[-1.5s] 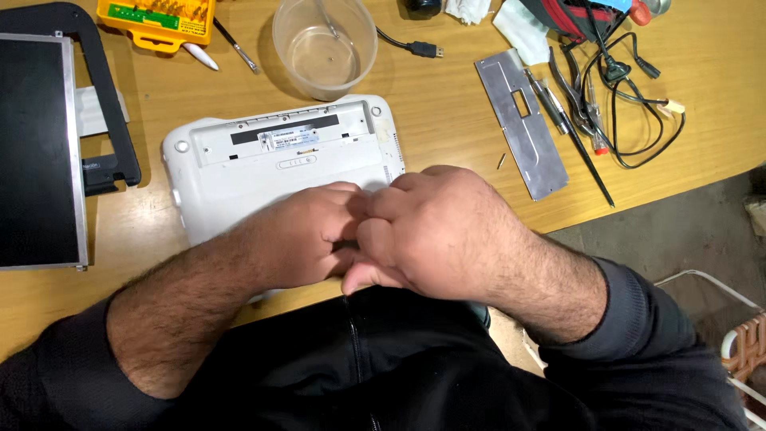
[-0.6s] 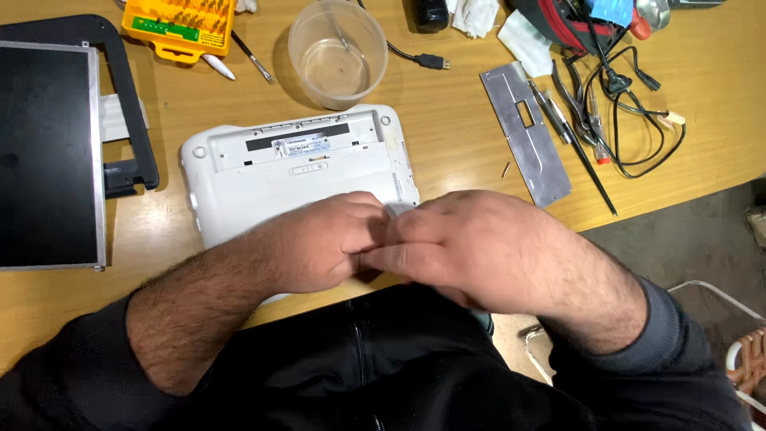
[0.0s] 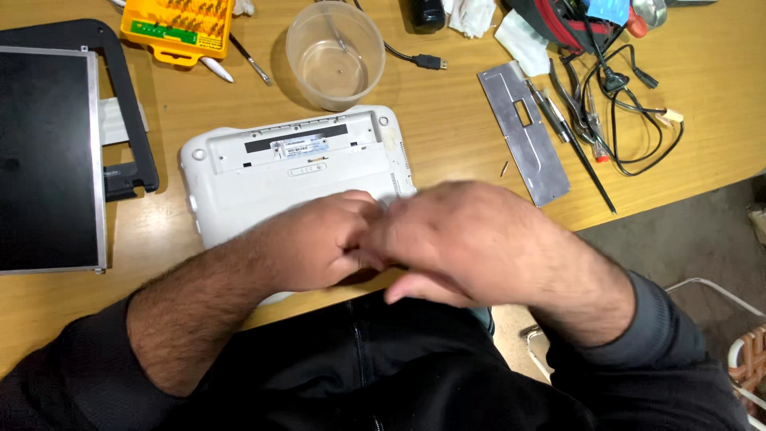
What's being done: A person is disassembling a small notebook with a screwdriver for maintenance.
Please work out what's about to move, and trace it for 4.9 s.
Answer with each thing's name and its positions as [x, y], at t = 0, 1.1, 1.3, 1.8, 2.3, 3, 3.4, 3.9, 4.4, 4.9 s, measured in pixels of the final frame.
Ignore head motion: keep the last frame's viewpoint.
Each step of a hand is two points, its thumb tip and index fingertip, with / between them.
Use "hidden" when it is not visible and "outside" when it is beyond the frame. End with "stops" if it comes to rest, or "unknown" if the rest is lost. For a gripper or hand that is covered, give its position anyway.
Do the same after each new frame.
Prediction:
orange and red precision screwdriver: hidden hidden [381, 257] [394, 247] [400, 244] hidden hidden hidden hidden [379, 253]
left hand: [389, 266]/[382, 271] [382, 264]/[376, 257] [376, 257]/[376, 261] [366, 234]/[385, 235] [370, 238]/[382, 235] [358, 250]/[362, 255] [382, 258]/[365, 261] [361, 230]/[385, 221] [366, 241]/[388, 224] [393, 274]/[375, 253]
right hand: [384, 300]/[368, 258] [361, 293]/[389, 255] [377, 294]/[359, 241] [389, 271]/[394, 239] [397, 264]/[401, 235] [366, 269]/[381, 244] [362, 270]/[361, 231] [391, 265]/[379, 256] [402, 266]/[393, 256] [365, 272]/[383, 232]

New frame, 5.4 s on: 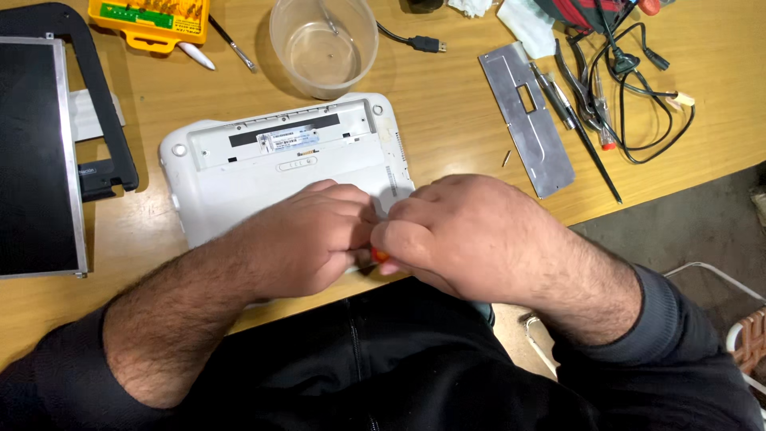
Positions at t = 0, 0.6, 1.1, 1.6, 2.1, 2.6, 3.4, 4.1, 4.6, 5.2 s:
orange and red precision screwdriver: [379, 254] [387, 264] [399, 264] [395, 260] [403, 258] [412, 255] [422, 238] [421, 247] [349, 276] [322, 284]
left hand: [364, 248]/[380, 257] [378, 265]/[376, 265] [352, 234]/[366, 239] [343, 240]/[370, 234] [351, 250]/[368, 236] [355, 272]/[376, 233] [375, 245]/[376, 243] [274, 259]/[253, 270] [282, 276]/[274, 276] [228, 302]/[221, 310]
right hand: [376, 260]/[397, 241] [384, 287]/[372, 260] [392, 279]/[397, 263] [386, 278]/[388, 249] [381, 271]/[385, 249] [419, 269]/[416, 260] [444, 257]/[437, 241] [447, 265]/[440, 245] [375, 295]/[368, 277] [349, 301]/[342, 281]

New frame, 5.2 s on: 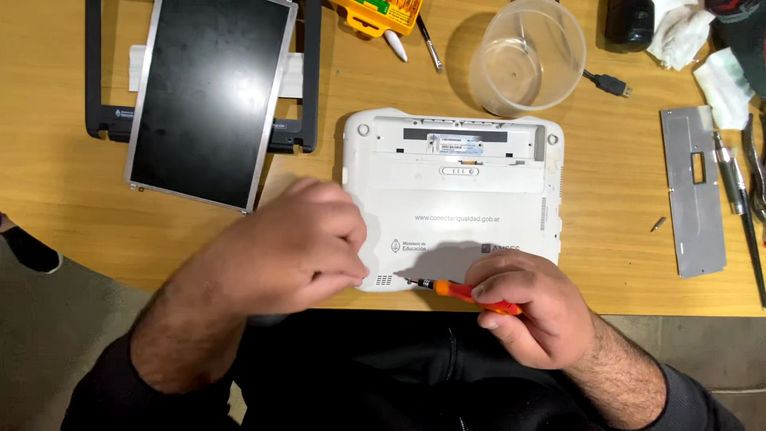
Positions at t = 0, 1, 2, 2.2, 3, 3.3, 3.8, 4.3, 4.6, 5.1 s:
orange and red precision screwdriver: [461, 292] [419, 295] [369, 277] [360, 273] hidden hidden hidden [359, 298] hidden hidden
left hand: [364, 278]/[355, 283] [342, 262]/[351, 251] [344, 272]/[359, 260] [361, 305]/[364, 267] [357, 301]/[355, 275] [356, 275]/[365, 255] [361, 327]/[367, 277] [347, 270]/[378, 289] [357, 312]/[377, 284] [373, 317]/[378, 277]
right hand: [487, 318]/[482, 297] [435, 322]/[428, 297] [359, 303]/[368, 271] [335, 320]/[337, 248] [316, 325]/[365, 277] [360, 280]/[323, 285] [326, 352]/[385, 288] [359, 301]/[339, 272] [331, 340]/[368, 280] [343, 321]/[388, 292]

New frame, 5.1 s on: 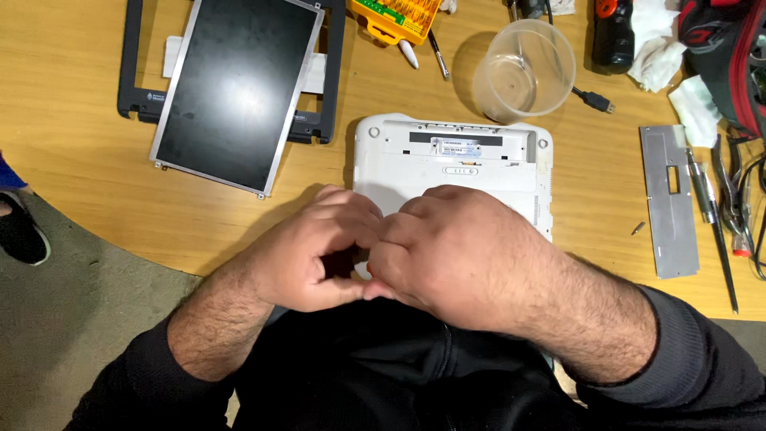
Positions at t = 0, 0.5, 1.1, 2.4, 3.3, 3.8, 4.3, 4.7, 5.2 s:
left hand: [385, 292]/[392, 255] [355, 257]/[385, 269] [371, 266]/[383, 271] [379, 286]/[385, 258] [385, 282]/[369, 268] [386, 289]/[373, 260] [344, 227]/[353, 197] [353, 233]/[360, 205] [353, 217]/[360, 202]
right hand: [361, 290]/[402, 266] [393, 264]/[359, 257] [381, 276]/[354, 261] [386, 284]/[340, 278] [373, 284]/[379, 272] [382, 287]/[370, 268] [387, 288]/[363, 272] [384, 291]/[365, 275] [534, 258]/[516, 229]

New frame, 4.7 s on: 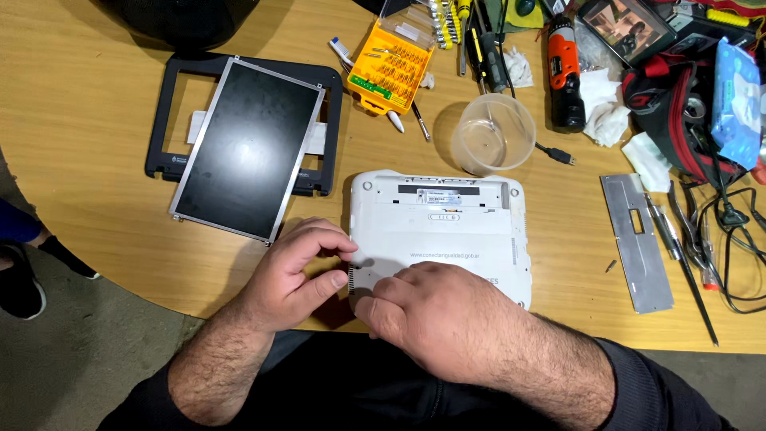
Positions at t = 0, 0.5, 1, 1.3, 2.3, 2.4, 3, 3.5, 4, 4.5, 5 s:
orange and red precision screwdriver: hidden [477, 270] [618, 171] [602, 192] [592, 195] [592, 179] [553, 152] [539, 144] [546, 145] [531, 155] [526, 156]
left hand: [348, 273]/[355, 249] [349, 260]/[355, 247] [351, 217]/[358, 212] [396, 124]/[401, 123] [397, 168]/[402, 154] [400, 171]/[403, 156] [457, 175]/[471, 131] [450, 169]/[454, 166] [443, 173]/[448, 168] [443, 169]/[444, 168] [448, 167]/[444, 167]
right hand: [376, 325]/[360, 311] [503, 289]/[487, 265] [667, 174]/[659, 155] [653, 196]/[641, 173] [630, 196]/[615, 198] [630, 180]/[628, 166] [569, 155]/[577, 144] [546, 152]/[554, 136] [555, 152]/[562, 139] [536, 157]/[544, 145] [531, 157]/[537, 144]

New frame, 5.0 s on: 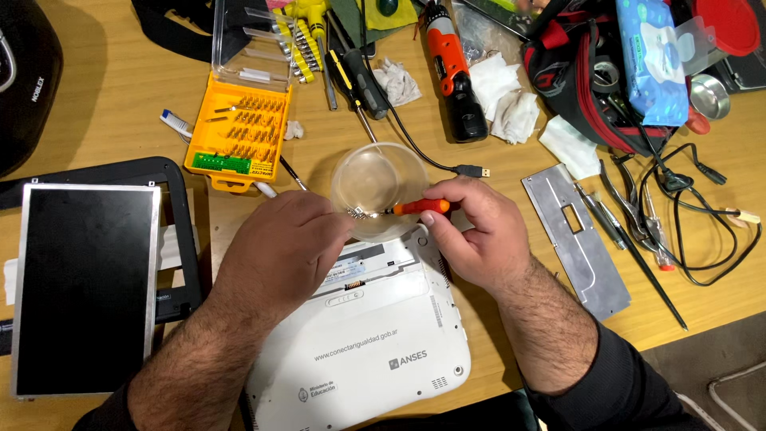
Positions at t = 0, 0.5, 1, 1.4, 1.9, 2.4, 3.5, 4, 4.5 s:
orange and red precision screwdriver: [416, 207] [410, 210] [426, 200] [431, 192] [430, 183] [411, 196] [463, 258] [432, 286] [395, 304]
clear round plastic container: [378, 192] [379, 191] [364, 177] [360, 176] [360, 176] [365, 184] [375, 296] [373, 313] [373, 316]
left hand: [339, 233]/[335, 234] [340, 231]/[336, 234] [335, 232]/[347, 216] [349, 228]/[347, 199] [347, 226]/[345, 201] [330, 222]/[335, 215] [313, 314]/[324, 314] [311, 339]/[335, 303] [336, 369]/[339, 308]
right hand: [422, 207]/[425, 190] [414, 213]/[415, 194] [450, 200]/[449, 178] [457, 199]/[464, 177] [454, 188]/[459, 168] [429, 210]/[434, 186] [498, 267]/[496, 242] [446, 295]/[443, 279] [426, 316]/[413, 300]

